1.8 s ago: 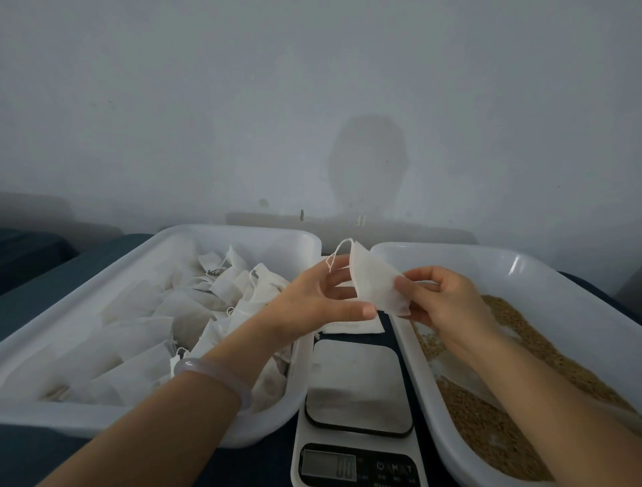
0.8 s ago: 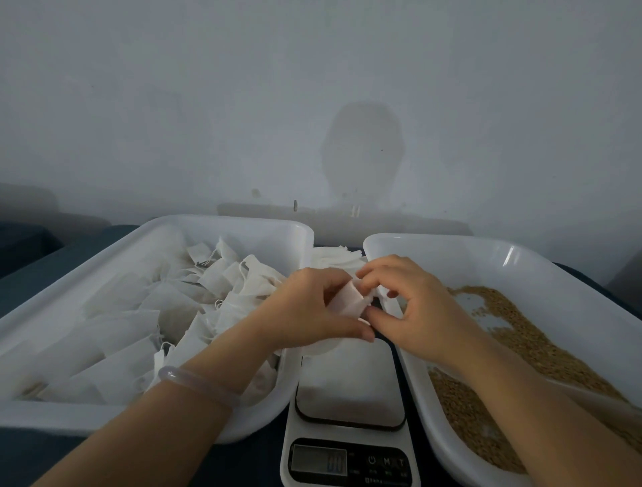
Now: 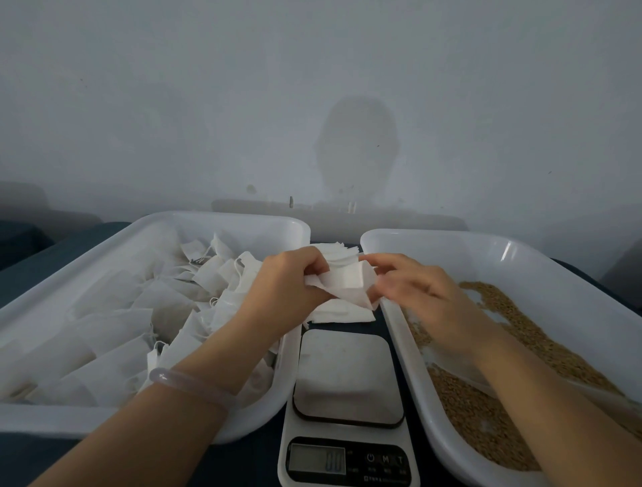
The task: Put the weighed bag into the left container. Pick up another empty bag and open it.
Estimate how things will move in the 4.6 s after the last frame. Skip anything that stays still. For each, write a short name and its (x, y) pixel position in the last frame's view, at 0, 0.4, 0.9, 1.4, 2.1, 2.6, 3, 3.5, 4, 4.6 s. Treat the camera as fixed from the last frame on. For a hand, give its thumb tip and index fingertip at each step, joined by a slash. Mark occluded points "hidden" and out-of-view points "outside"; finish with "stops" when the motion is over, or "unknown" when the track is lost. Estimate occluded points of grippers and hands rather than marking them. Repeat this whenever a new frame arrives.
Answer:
white drawstring filter bag: (346, 283) (360, 294) (372, 300) (362, 302) (363, 302) (359, 292) (358, 285) (378, 327) stops
clear plastic scoop: (463, 370) (463, 370) (463, 370) (463, 370) (463, 370) (463, 370) (491, 379) (468, 305) (597, 356) (506, 391)
left hand: (333, 289)/(323, 282) (313, 285)/(329, 280) (366, 301)/(355, 293) (374, 342)/(372, 259) (372, 332)/(366, 273) (378, 311)/(357, 284) (380, 308)/(359, 283) (398, 341)/(384, 328) (395, 346)/(381, 330) (394, 346)/(383, 329)
right hand: (368, 280)/(356, 302) (362, 297)/(355, 301) (382, 298)/(361, 296) (367, 316)/(377, 323) (364, 310)/(385, 321) (445, 255)/(437, 250) (563, 395)/(551, 378) (518, 331)/(521, 309) outside/(641, 320) (549, 376)/(519, 361)

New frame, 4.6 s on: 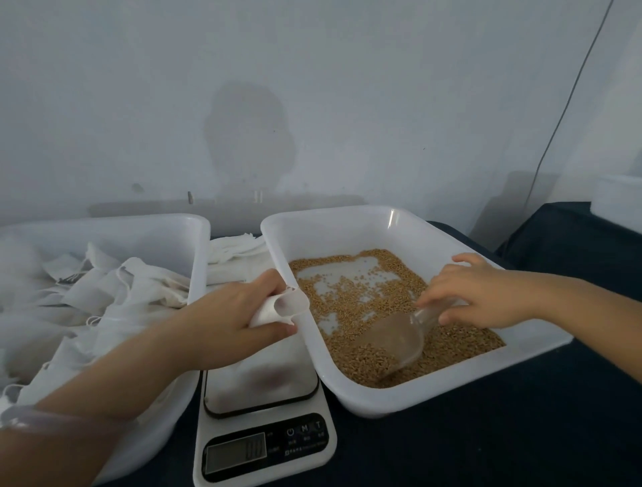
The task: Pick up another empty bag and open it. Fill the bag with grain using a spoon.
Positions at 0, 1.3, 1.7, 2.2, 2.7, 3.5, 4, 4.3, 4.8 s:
white drawstring filter bag: (280, 308) (363, 265) (370, 292) (368, 299) (275, 280) (249, 330) (255, 338) (255, 335) (254, 328)
clear plastic scoop: (399, 337) (439, 238) (426, 236) (411, 237) (393, 328) hidden hidden hidden (355, 335)
left hand: (297, 322)/(284, 309) (394, 285)/(359, 260) (413, 293)/(373, 272) (401, 285)/(363, 270) (299, 263)/(295, 271) (252, 346)/(240, 325) (254, 336)/(235, 335) (255, 341)/(248, 324) (259, 348)/(260, 318)
right hand: (429, 316)/(408, 310) (501, 222)/(478, 207) (469, 196)/(448, 186) (461, 188)/(430, 184) (429, 322)/(414, 308) (255, 334)/(279, 329) (262, 329)/(272, 331) (259, 344)/(263, 327) (244, 359)/(234, 291)

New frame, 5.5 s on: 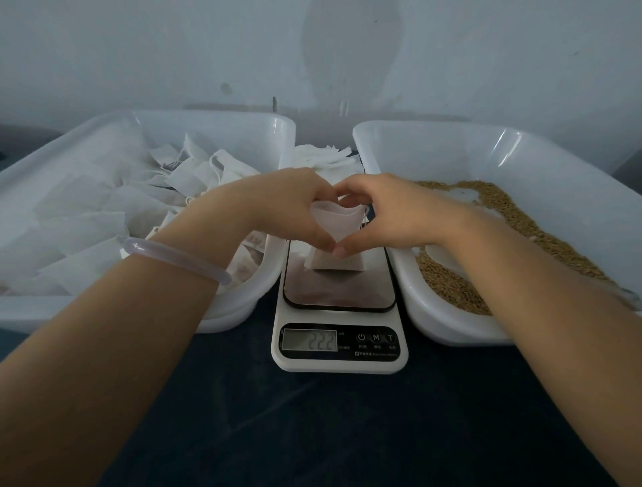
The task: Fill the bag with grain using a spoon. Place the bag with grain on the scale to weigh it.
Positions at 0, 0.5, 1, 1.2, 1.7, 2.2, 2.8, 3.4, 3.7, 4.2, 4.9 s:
white drawstring filter bag: (336, 233) (329, 226) (335, 225) (333, 222) (351, 172) (344, 149) (342, 147) (452, 177) (455, 197) (455, 199) (463, 201)
clear plastic scoop: (448, 261) (448, 261) (448, 261) (448, 261) (448, 261) (489, 259) (500, 273) (575, 244) (599, 240) (625, 160) (592, 153)
left hand: (340, 250)/(338, 225) (343, 214)/(322, 212) (353, 210)/(315, 209) (358, 214)/(326, 199) (348, 215)/(351, 206) (360, 200)/(352, 175) (354, 195)/(360, 178) (447, 212)/(438, 196) (448, 225)/(441, 200) (447, 224)/(444, 184) (453, 218)/(451, 169)
right hand: (328, 255)/(321, 192) (331, 230)/(335, 198) (331, 219)/(338, 181) (346, 201)/(337, 165) (366, 146)/(362, 151) (532, 284)/(534, 267) (556, 272)/(524, 248) outside/(605, 218) outside/(635, 220) outside outside/(628, 118)

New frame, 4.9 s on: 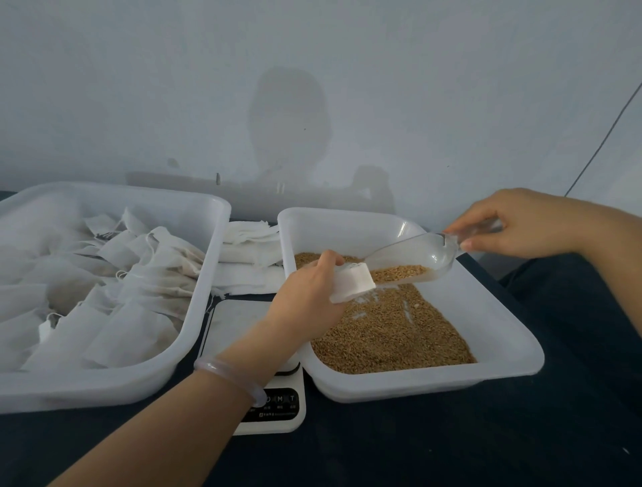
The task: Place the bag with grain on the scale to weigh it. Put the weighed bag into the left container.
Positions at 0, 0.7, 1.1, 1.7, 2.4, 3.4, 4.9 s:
white drawstring filter bag: (350, 282) (341, 275) (311, 243) (259, 272) (254, 315) (253, 308) (181, 259)
clear plastic scoop: (416, 258) (423, 273) (374, 334) (335, 326) stops
left hand: (343, 295)/(341, 258) (345, 287)/(333, 265) (332, 267)/(323, 242) (263, 286)/(252, 278) (258, 313)/(245, 310) (255, 319)/(246, 307) (163, 258)/(163, 253)
right hand: (457, 246)/(435, 237) (464, 288)/(450, 273) (399, 334)/(390, 311) (250, 257)/(266, 258) (247, 318)/(260, 323) (240, 328)/(241, 275) (256, 248)/(271, 220)

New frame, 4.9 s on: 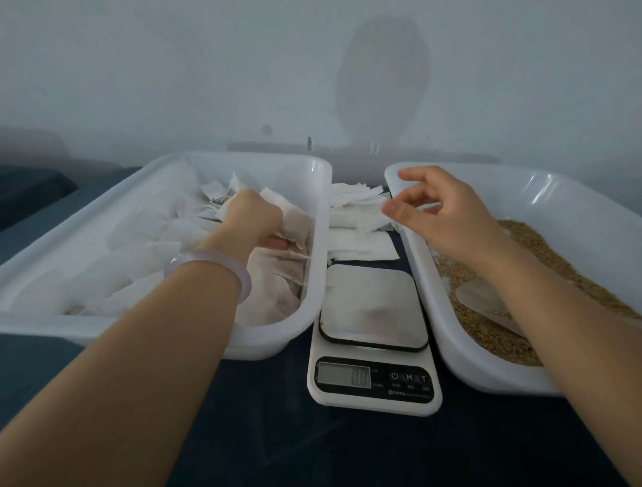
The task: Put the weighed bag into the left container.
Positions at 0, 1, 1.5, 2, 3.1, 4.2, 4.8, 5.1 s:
white drawstring filter bag: hidden hidden hidden (387, 193) (382, 196) (372, 200) (379, 195) (387, 196)
left hand: (273, 219)/(272, 215) (334, 218)/(346, 214) (329, 206)/(339, 199) (398, 230)/(386, 162) (386, 187)/(373, 144) (373, 213)/(346, 209) (371, 210)/(359, 207) (364, 197)/(363, 196)
right hand: (385, 201)/(392, 170) (355, 217)/(354, 222) (347, 224)/(347, 223) (383, 187)/(371, 194) (379, 190)/(384, 179) (381, 196)/(373, 197) (389, 195)/(376, 193) (399, 189)/(386, 185)

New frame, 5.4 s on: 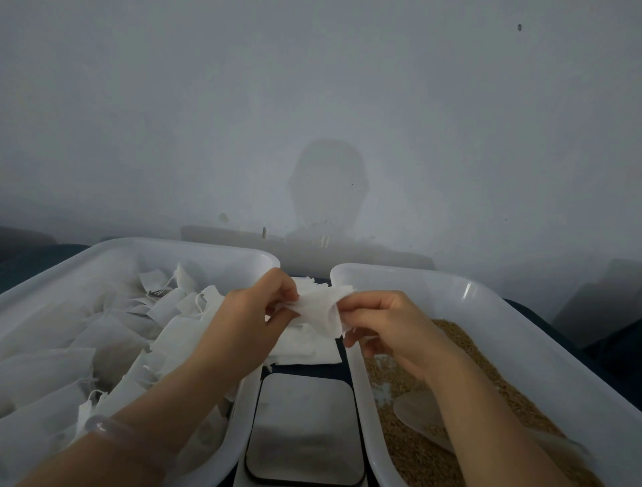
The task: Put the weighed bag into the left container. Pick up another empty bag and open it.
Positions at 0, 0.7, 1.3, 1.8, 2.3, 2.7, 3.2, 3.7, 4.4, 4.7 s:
white drawstring filter bag: (320, 308) (317, 308) (322, 316) (325, 307) (321, 298) (321, 305) (342, 311) (331, 313) (337, 308) (326, 308)
clear plastic scoop: (423, 416) (423, 416) (423, 416) (423, 416) (423, 416) (423, 416) (423, 416) (423, 416) (447, 387) (471, 339)
left hand: (294, 308)/(296, 303) (296, 315)/(297, 306) (303, 317)/(295, 304) (281, 324)/(289, 308) (293, 319)/(284, 313) (297, 321)/(286, 309) (370, 334)/(352, 288) (363, 329)/(339, 309) (368, 326)/(338, 312) (358, 318)/(328, 299)
right hand: (339, 319)/(323, 314) (333, 303)/(330, 305) (336, 316)/(333, 314) (341, 299)/(330, 305) (336, 279)/(322, 301) (337, 305)/(333, 291) (334, 317)/(332, 302) (397, 306)/(396, 302) (513, 415)/(513, 388) (515, 365)/(517, 343)

